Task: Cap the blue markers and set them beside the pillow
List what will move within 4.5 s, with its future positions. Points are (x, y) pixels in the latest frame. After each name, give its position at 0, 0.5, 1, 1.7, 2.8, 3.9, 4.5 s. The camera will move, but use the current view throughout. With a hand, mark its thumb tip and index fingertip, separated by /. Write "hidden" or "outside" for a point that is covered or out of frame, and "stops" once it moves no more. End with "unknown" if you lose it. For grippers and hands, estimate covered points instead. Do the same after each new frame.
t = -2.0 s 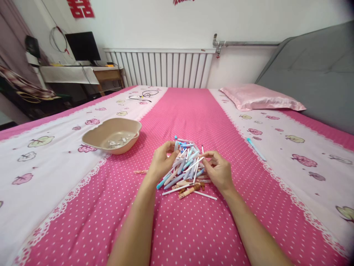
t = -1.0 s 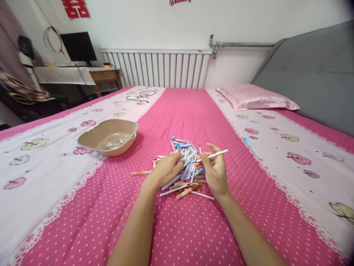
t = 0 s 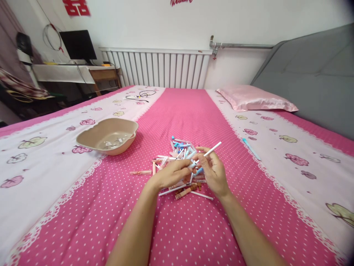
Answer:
white pen refill: (207, 154) (196, 158) hidden hidden hidden hidden hidden
pale blue marker body: (191, 166) (190, 168) (190, 157) (164, 142) (169, 145) (191, 160) (193, 161)
blue marker barrel sleeve: hidden hidden hidden hidden (201, 162) (211, 151) (211, 153)
left hand: (192, 169)/(192, 177) (197, 168)/(198, 173) (194, 164)/(195, 166) (168, 141)/(170, 141) (173, 143)/(175, 142) (194, 165)/(195, 168) (196, 164)/(196, 170)
right hand: (200, 156)/(197, 149) (199, 158)/(197, 142) (200, 158)/(197, 144) (208, 158)/(206, 157) (204, 163)/(200, 161) (215, 150)/(212, 147) (203, 156)/(200, 153)

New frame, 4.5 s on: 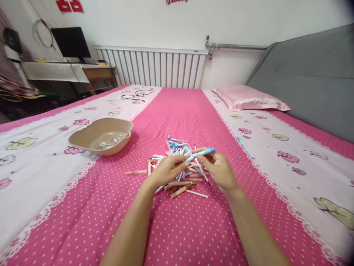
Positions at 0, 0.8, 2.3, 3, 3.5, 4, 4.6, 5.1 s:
pale blue marker body: (188, 160) (188, 163) (189, 169) (191, 173) (191, 174) (195, 180) (194, 172) (194, 160)
blue marker barrel sleeve: (205, 152) (200, 153) (200, 151) (198, 151) (198, 151) (200, 152) (199, 149) (195, 146)
left hand: (191, 163)/(191, 169) (191, 165)/(192, 173) (196, 168)/(195, 177) (196, 169)/(201, 177) (197, 169)/(199, 176) (200, 171)/(203, 179) (201, 166)/(196, 173) (196, 163)/(191, 166)
right hand: (198, 155)/(195, 152) (195, 159)/(194, 154) (197, 158)/(196, 143) (196, 161)/(193, 145) (196, 162)/(192, 146) (198, 163)/(191, 146) (196, 160)/(191, 147) (193, 157)/(189, 145)

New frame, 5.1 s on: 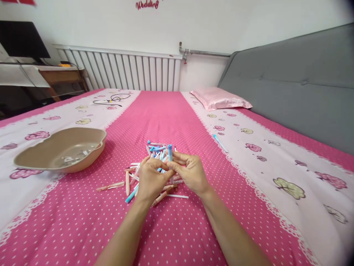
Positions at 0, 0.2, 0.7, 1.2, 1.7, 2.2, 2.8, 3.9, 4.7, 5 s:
pale blue marker body: (171, 166) (170, 166) (146, 158) (126, 160) (133, 172) (141, 174) (149, 170) (152, 167) stops
blue marker barrel sleeve: (170, 152) (169, 152) (132, 142) (135, 146) (144, 165) (152, 169) (160, 168) (163, 165) (165, 158) (148, 145)
small blue marker cap: hidden hidden hidden hidden hidden hidden (183, 160) (174, 165) (172, 153) (145, 135)
left hand: (173, 168)/(169, 172) (173, 167)/(167, 172) (147, 152)/(149, 153) (133, 158)/(137, 156) (140, 173)/(138, 176) (146, 180)/(147, 182) (153, 171)/(151, 178) (157, 170)/(155, 174) (164, 164)/(164, 170) (155, 153)/(163, 157)
right hand: (167, 164)/(164, 151) (167, 163)/(164, 151) (179, 159)/(177, 154) (175, 173)/(171, 171) (186, 168)/(182, 167) (185, 172)/(180, 171) (186, 163)/(180, 159) (175, 168)/(169, 161) (174, 162)/(176, 147) (164, 172)/(166, 165)

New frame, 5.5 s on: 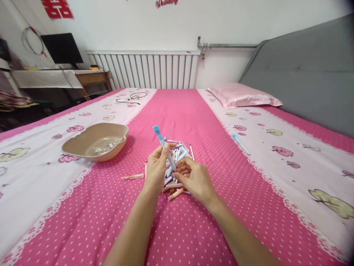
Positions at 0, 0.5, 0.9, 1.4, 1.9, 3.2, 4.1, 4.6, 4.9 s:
pale blue marker body: (170, 157) (173, 154) (201, 143) (223, 139) (248, 142) (246, 148) stops
blue marker barrel sleeve: (160, 137) (159, 139) (193, 126) (219, 124) (243, 131) (238, 139) stops
small blue marker cap: (155, 128) (151, 131) (187, 117) (217, 116) (240, 124) (234, 134) stops
left hand: (169, 144)/(176, 147) (174, 146)/(178, 145) (176, 146)/(178, 145) (168, 143)/(171, 144) (165, 143)/(170, 144) (166, 144)/(170, 147) (165, 143)/(169, 146) (143, 144)/(145, 144) (142, 151)/(138, 149)
right hand: (174, 174)/(175, 168) (180, 165)/(179, 163) (205, 150)/(205, 149) (225, 145)/(226, 144) (252, 149)/(253, 149) (251, 151)/(253, 151) (255, 149)/(254, 150) (252, 151)/(255, 151) (193, 141)/(194, 139)

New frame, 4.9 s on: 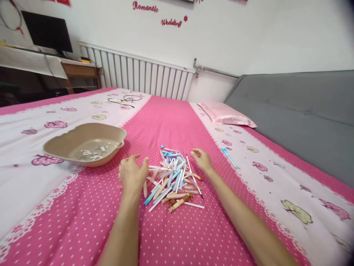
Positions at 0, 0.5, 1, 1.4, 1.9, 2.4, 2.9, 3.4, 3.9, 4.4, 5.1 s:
small blue marker cap: (162, 147) (162, 147) (162, 147) (162, 147) (162, 147) (173, 150) (172, 147) hidden hidden hidden hidden
left hand: (146, 158)/(139, 156) (150, 169)/(144, 173) (161, 171)/(158, 170) (160, 171)/(158, 167) (154, 177)/(148, 183) (168, 156)/(169, 153) (171, 148)/(173, 146) (174, 163)/(177, 161) (153, 166)/(152, 167) (153, 173)/(150, 178) (159, 174)/(157, 178)
right hand: (193, 152)/(192, 150) (157, 154)/(160, 151) (172, 170)/(170, 166) (181, 174)/(178, 163) (199, 174)/(201, 173) (196, 172)/(196, 169) (200, 172)/(199, 169) (199, 172)/(197, 169) (202, 172)/(197, 168) (221, 157)/(231, 148) (202, 165)/(200, 163)

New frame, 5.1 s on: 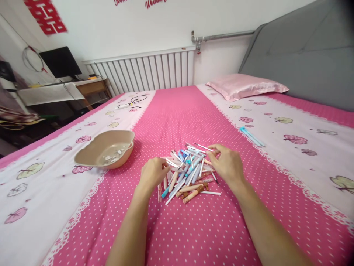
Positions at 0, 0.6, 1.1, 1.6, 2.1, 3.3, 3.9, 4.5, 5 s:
white pen refill: (205, 148) (205, 148) (213, 149) (215, 149) (209, 149) (192, 145) (180, 146) (209, 137) (212, 144)
left hand: (168, 167)/(167, 171) (182, 163)/(187, 162) (190, 169)/(192, 170) (190, 168)/(189, 171) (192, 166)/(189, 169) (192, 165)/(190, 165) (194, 162)/(198, 159) (183, 156)/(185, 153) (184, 156)/(185, 153)
right hand: (209, 152)/(208, 149) (212, 157)/(207, 152) (218, 159)/(211, 156) (218, 157)/(214, 158) (218, 151)/(214, 148) (202, 145)/(201, 145) (194, 146)/(193, 147) (225, 138)/(223, 136) (228, 142)/(225, 141)

